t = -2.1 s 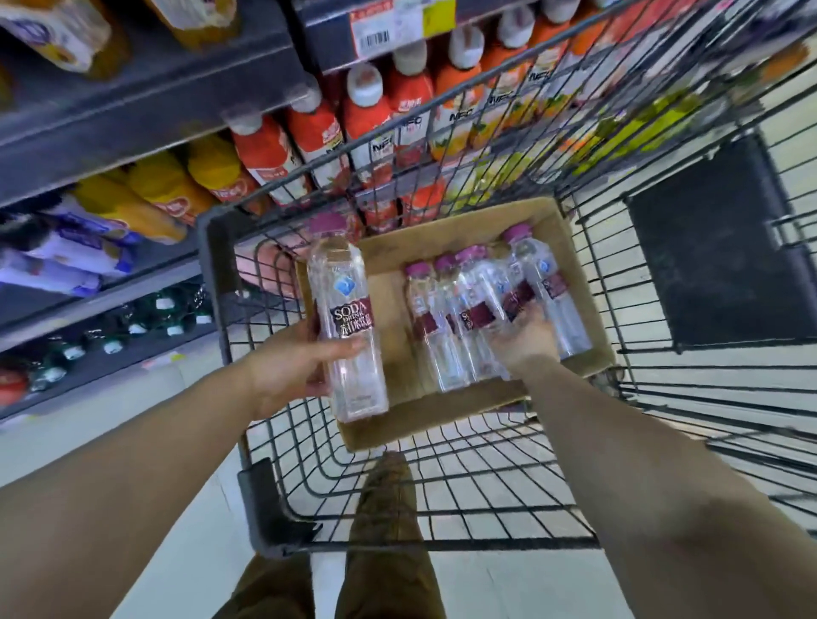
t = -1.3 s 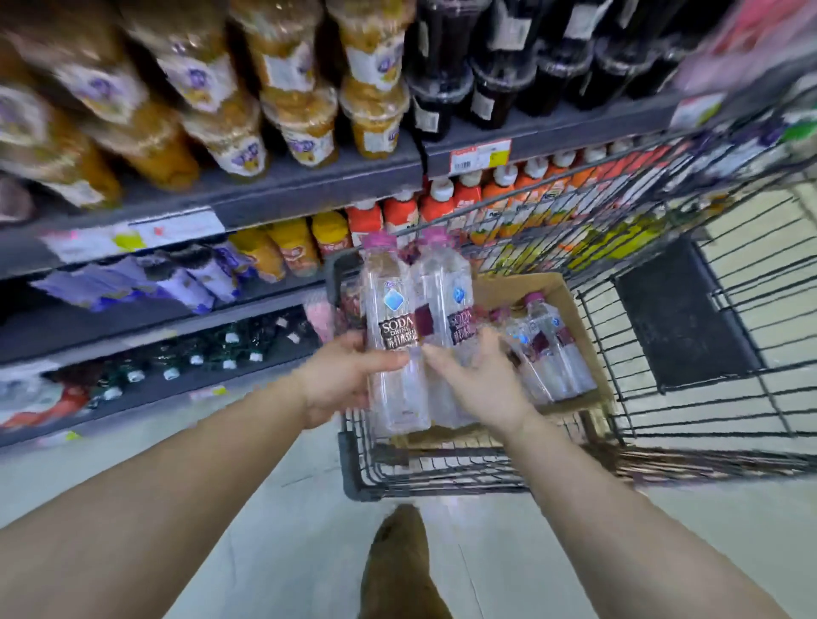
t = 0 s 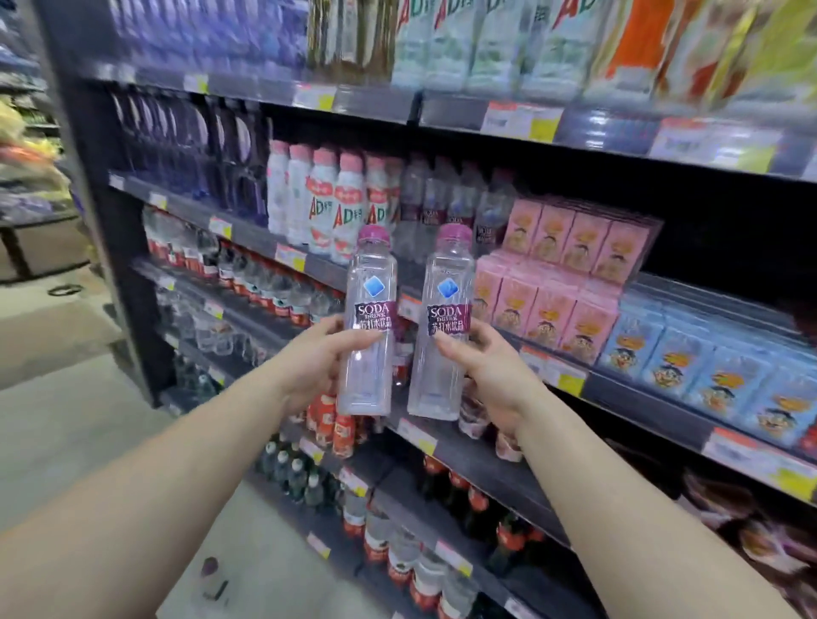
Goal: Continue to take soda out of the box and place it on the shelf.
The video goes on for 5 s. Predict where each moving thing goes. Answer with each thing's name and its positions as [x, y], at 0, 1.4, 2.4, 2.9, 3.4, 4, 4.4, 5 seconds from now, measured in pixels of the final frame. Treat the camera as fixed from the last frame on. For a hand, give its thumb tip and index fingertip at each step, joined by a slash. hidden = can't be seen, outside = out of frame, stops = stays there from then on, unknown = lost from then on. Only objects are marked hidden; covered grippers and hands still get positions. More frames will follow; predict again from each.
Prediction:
clear soda bottle with purple cap: [370, 322] [329, 230] [423, 222] [425, 219] [419, 215] [419, 215] hidden hidden
clear soda bottle with purple cap: [443, 322] [397, 211] [394, 205] [394, 205] [394, 205] [394, 205] hidden hidden
left hand: [385, 338]/[377, 324] [327, 245]/[349, 233] [386, 233]/[390, 216] [378, 245]/[383, 237] [392, 240]/[396, 234] [551, 396]/[556, 347] outside unknown
right hand: [432, 334]/[443, 319] [381, 231]/[415, 226] [398, 254]/[436, 236] [405, 250]/[440, 239] [407, 249]/[443, 241] [584, 410]/[649, 388] outside unknown

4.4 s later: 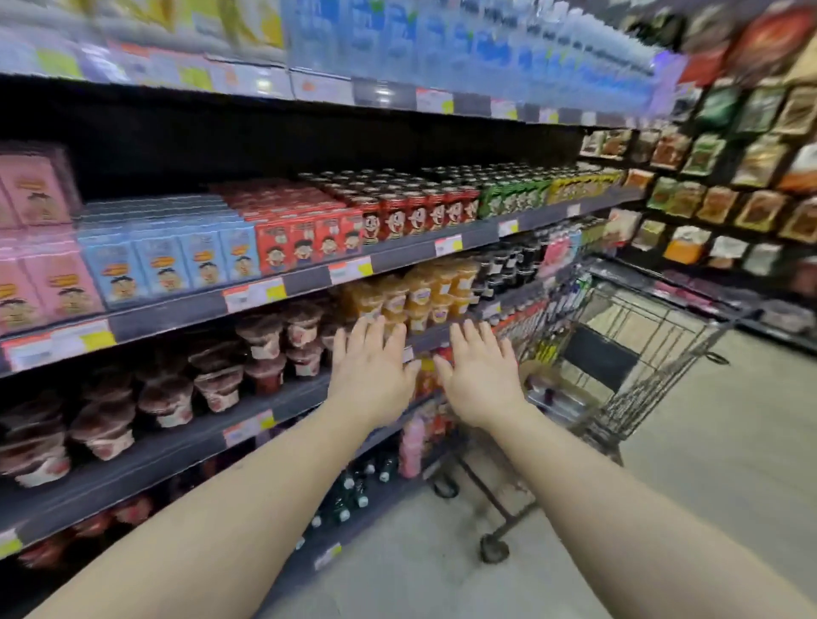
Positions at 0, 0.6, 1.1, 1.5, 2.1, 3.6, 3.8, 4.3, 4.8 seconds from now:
clear soda bottle with purple cap: hidden [521, 420] [521, 420] [517, 415] [520, 410] [510, 381] [504, 370] [391, 388] outside
clear soda bottle with purple cap: hidden [531, 412] [531, 412] [531, 412] [531, 412] [531, 393] [525, 374] [419, 374] [92, 428]
left hand: [418, 354]/[399, 320] [529, 319]/[521, 300] [512, 358]/[496, 348] [506, 391]/[490, 384] [514, 393]/[498, 387] [529, 375]/[513, 382] [523, 365]/[511, 367] [412, 379]/[402, 389] [39, 488]/[5, 488]
right hand: [435, 351]/[453, 319] [557, 337]/[571, 328] [546, 389]/[548, 382] [531, 424]/[529, 418] [521, 408]/[521, 415] [533, 402]/[535, 402] [528, 377]/[526, 379] [425, 380]/[412, 376] [103, 468]/[76, 439]

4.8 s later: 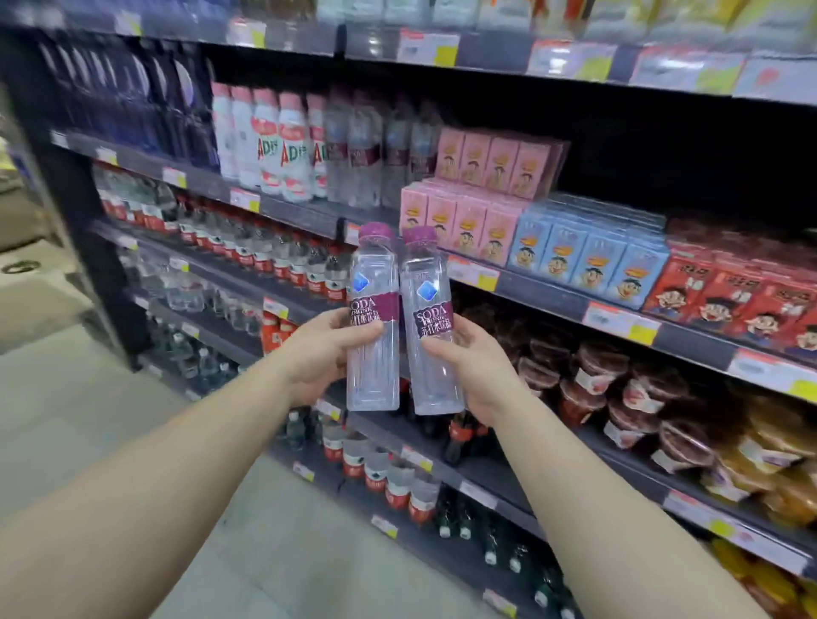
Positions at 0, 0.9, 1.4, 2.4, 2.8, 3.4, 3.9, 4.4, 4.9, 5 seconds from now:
clear soda bottle with purple cap: [373, 319] [282, 173] [289, 178] [307, 177] [359, 152] [392, 160] [398, 160] [402, 161] stops
clear soda bottle with purple cap: [430, 322] [371, 162] [382, 162] [384, 152] stops
left hand: [388, 329]/[384, 320] [269, 162]/[288, 162] [289, 181]/[297, 169] [294, 173]/[324, 177] [359, 175]/[368, 153] [379, 205]/[381, 194] [386, 199]/[387, 195] [395, 206]/[386, 208] stops
right hand: [415, 346]/[421, 322] [349, 157]/[370, 165] [367, 169]/[402, 157] [349, 161]/[383, 159] [344, 141]/[376, 113] [384, 148]/[418, 123] [395, 146]/[425, 133] [396, 174]/[426, 175] [411, 174]/[421, 189] [410, 172]/[422, 187]

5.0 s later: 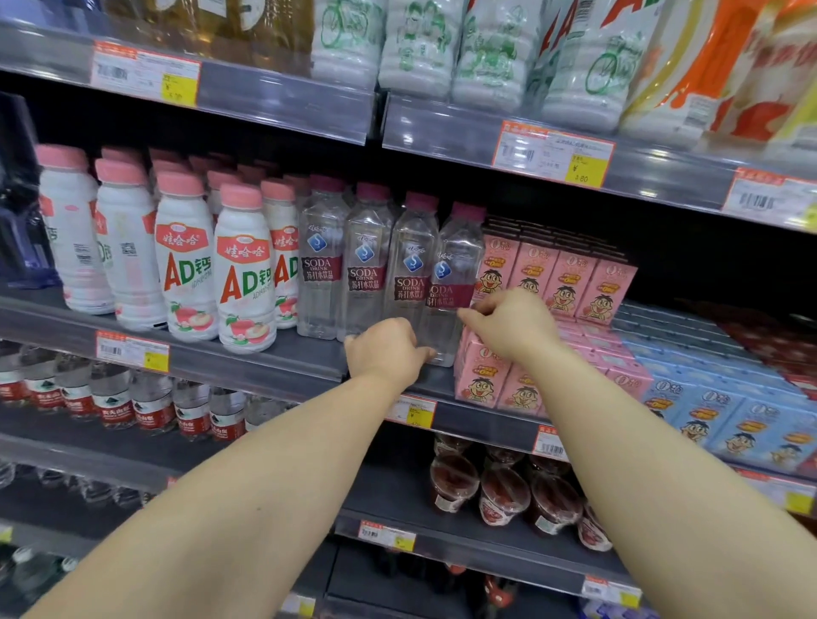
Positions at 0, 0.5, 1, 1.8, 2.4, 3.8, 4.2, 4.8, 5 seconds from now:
left hand: [434, 342]/[412, 346] [421, 335]/[401, 344] [401, 324]/[391, 331] outside/[629, 517] outside outside outside outside outside
right hand: [460, 304]/[470, 319] [458, 300]/[471, 321] [457, 297]/[485, 293] outside/[814, 586] outside outside outside outside outside

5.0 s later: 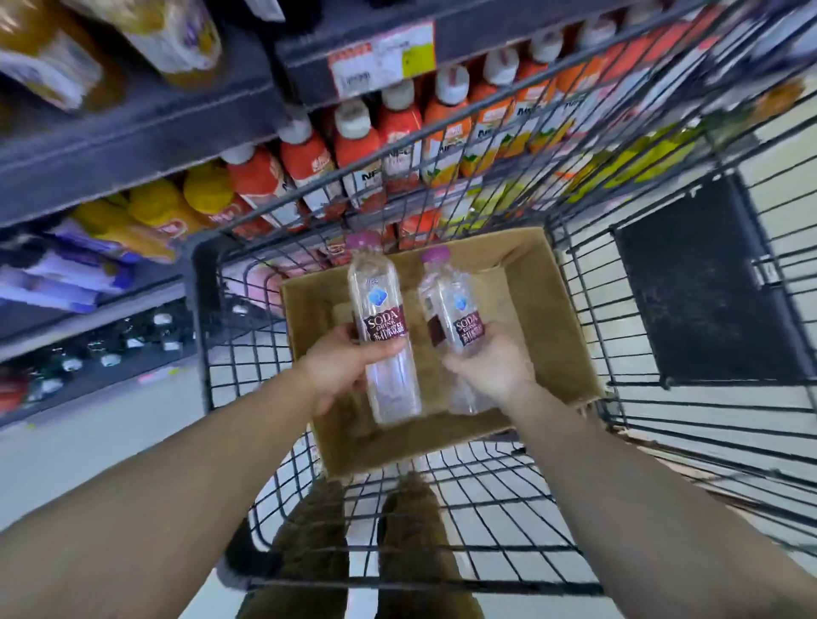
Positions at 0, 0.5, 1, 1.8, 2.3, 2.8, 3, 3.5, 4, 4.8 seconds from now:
clear soda bottle with purple cap: [458, 331] outside hidden hidden hidden hidden hidden hidden hidden hidden
clear soda bottle with purple cap: [383, 329] outside hidden hidden hidden hidden hidden hidden hidden hidden
left hand: [414, 341]/[389, 326] outside unknown
right hand: [435, 353]/[461, 341] outside/[66, 411] unknown

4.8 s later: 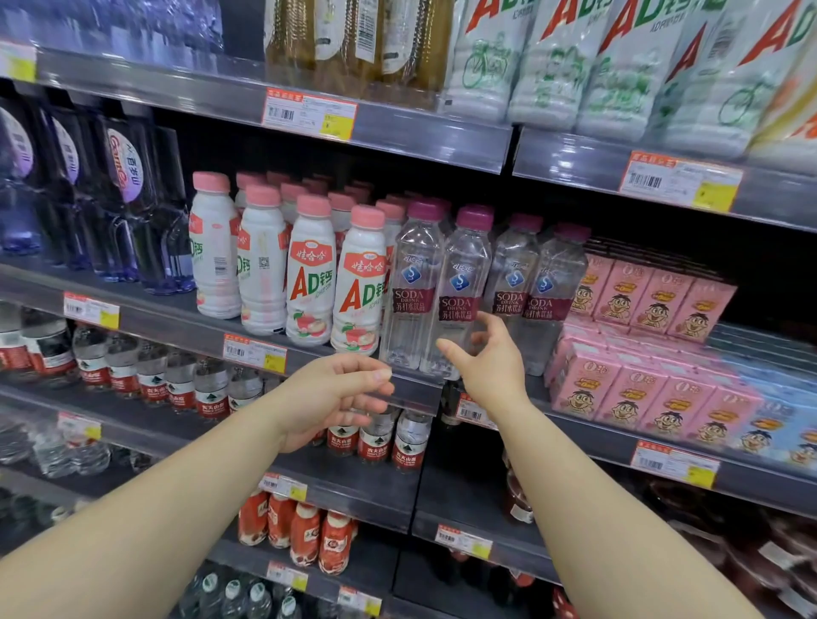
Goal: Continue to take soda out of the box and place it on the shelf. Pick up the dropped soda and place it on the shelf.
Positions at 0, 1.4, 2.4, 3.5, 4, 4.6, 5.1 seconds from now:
clear soda bottle with purple cap: outside outside outside [219, 615] [428, 458] [519, 314] [505, 307]
clear soda bottle with purple cap: hidden outside outside outside [333, 481] [420, 401] [426, 397]
left hand: [394, 376]/[393, 375] [95, 594]/[97, 538] outside outside/[150, 568] [358, 397]/[380, 397] [449, 307]/[451, 315] [458, 314]/[459, 320]
right hand: [442, 336]/[475, 308] [145, 567]/[188, 514] outside [200, 617]/[233, 559] [425, 383]/[459, 362] [545, 257]/[550, 249] [513, 264]/[546, 239]

